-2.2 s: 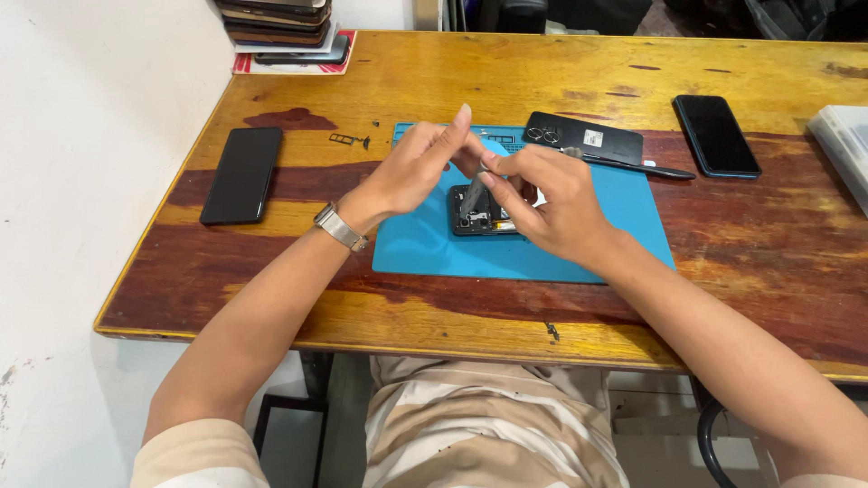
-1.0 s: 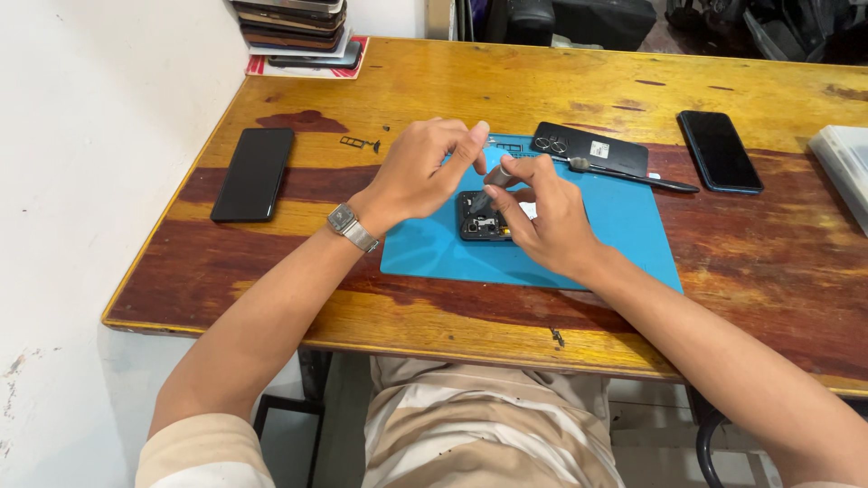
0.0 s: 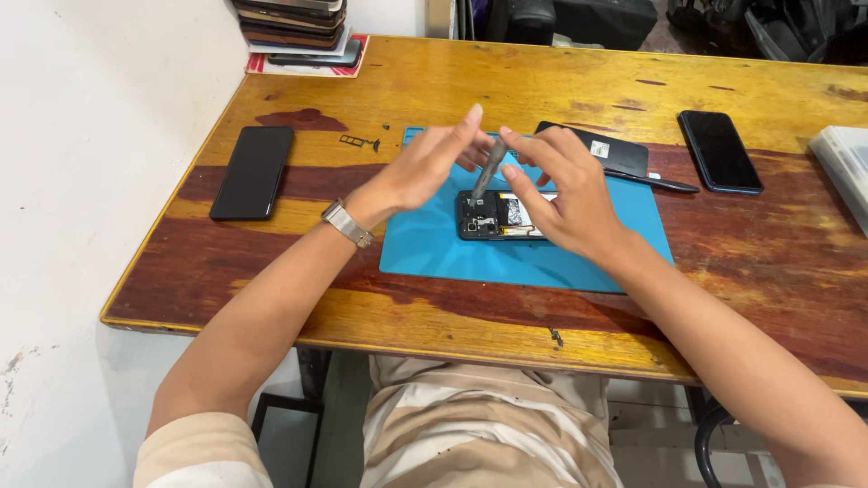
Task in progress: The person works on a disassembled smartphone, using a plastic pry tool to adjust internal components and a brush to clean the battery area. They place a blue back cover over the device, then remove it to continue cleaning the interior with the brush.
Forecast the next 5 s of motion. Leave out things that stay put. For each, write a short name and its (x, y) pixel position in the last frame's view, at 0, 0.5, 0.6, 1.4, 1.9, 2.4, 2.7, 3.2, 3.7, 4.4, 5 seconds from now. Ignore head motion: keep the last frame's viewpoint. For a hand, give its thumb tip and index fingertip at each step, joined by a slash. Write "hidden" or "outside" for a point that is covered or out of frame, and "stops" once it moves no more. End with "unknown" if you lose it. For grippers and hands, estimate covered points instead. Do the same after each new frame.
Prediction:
gray precision screwdriver: (487, 171) (479, 174) (477, 177) (485, 181) (489, 182) (489, 180) (485, 180) (489, 180) (491, 163) (479, 154) (459, 142)
left hand: (466, 110)/(494, 157) (471, 110)/(469, 165) (471, 110)/(473, 155) (450, 110)/(466, 159) (471, 132)/(471, 183) (471, 117)/(496, 148) (484, 136)/(494, 166) (492, 141)/(476, 165) (493, 184)/(494, 181) (489, 169)/(492, 169) (473, 162)/(469, 159)
right hand: (504, 169)/(500, 129) (492, 182)/(490, 143) (491, 185)/(487, 149) (498, 178)/(496, 152) (503, 174)/(506, 156) (501, 179)/(501, 158) (498, 181)/(498, 154) (501, 176)/(510, 160) (498, 182)/(498, 135) (489, 185)/(487, 128) (457, 169)/(465, 110)

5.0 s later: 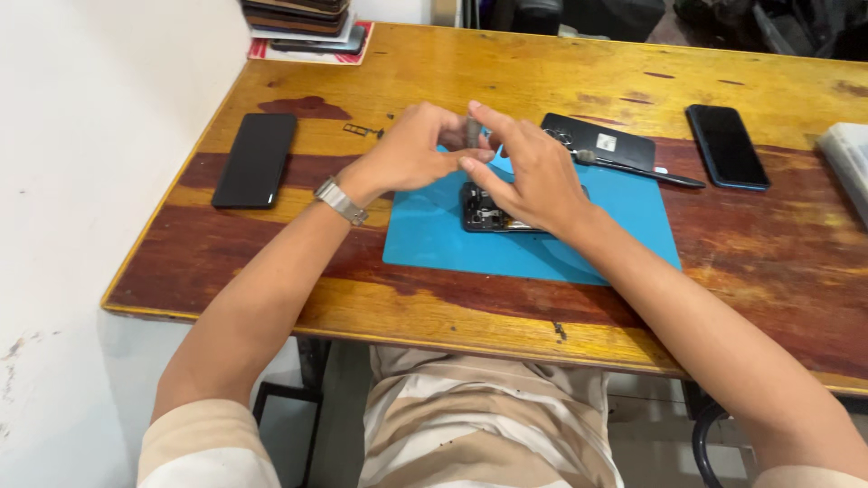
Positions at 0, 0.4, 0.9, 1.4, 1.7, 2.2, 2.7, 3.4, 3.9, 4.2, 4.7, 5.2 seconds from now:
gray precision screwdriver: (471, 141) (468, 144) (480, 148) (481, 155) (496, 149) (492, 150) (487, 155) (492, 152) (493, 150) (492, 150) (474, 149) (478, 152)
left hand: (484, 162)/(479, 159) (479, 166)/(443, 172) (450, 84)/(479, 128) (461, 89)/(463, 161) (456, 86)/(442, 152) (474, 104)/(484, 157) (479, 101)/(502, 154) (448, 67)/(452, 146) (466, 89)/(468, 153) (468, 92)/(470, 153) (460, 88)/(496, 138) (465, 86)/(486, 141)
right hand: (468, 168)/(478, 109) (462, 178)/(473, 117) (484, 162)/(491, 112) (484, 168)/(490, 121) (497, 155)/(511, 113) (495, 156)/(508, 113) (489, 164)/(501, 117) (492, 162)/(508, 115) (491, 159)/(514, 115) (488, 160)/(508, 116) (493, 162)/(484, 105) (487, 148)/(486, 113)

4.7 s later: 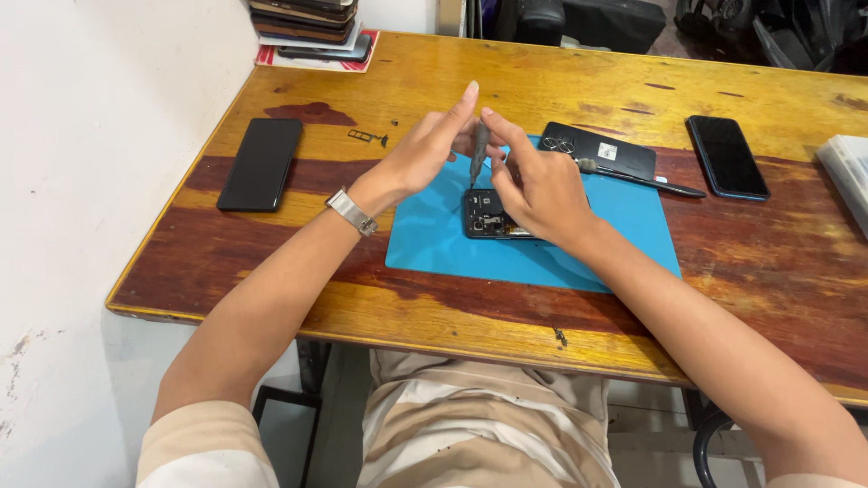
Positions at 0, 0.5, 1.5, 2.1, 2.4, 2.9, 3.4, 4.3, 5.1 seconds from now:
gray precision screwdriver: (477, 152) (482, 156) (492, 150) (481, 164) (477, 165) (504, 159) (531, 156) (524, 160) (514, 166)
left hand: (465, 92)/(499, 142) (470, 90)/(490, 144) (474, 107)/(454, 163) (496, 120)/(479, 168) (478, 103)/(466, 150) (497, 118)/(472, 167) (508, 139)/(480, 185) (504, 145)/(492, 171) (477, 120)/(509, 147)
right hand: (496, 165)/(488, 108) (491, 151)/(490, 117) (503, 149)/(504, 117) (493, 159)/(488, 131) (482, 170)/(481, 136) (504, 157)/(519, 127) (526, 149)/(542, 127) (516, 151)/(534, 133) (518, 146)/(527, 136)

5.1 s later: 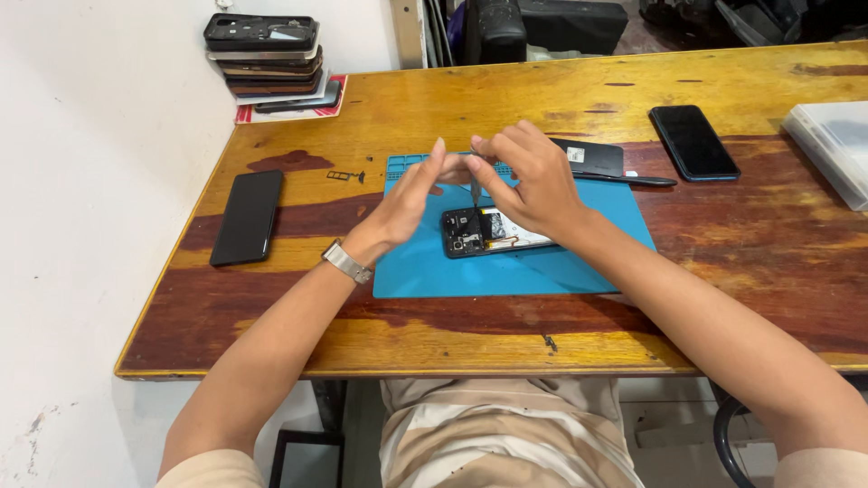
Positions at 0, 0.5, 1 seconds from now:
left hand: (432, 144)/(471, 162) (447, 148)/(482, 174) (453, 156)/(488, 172)

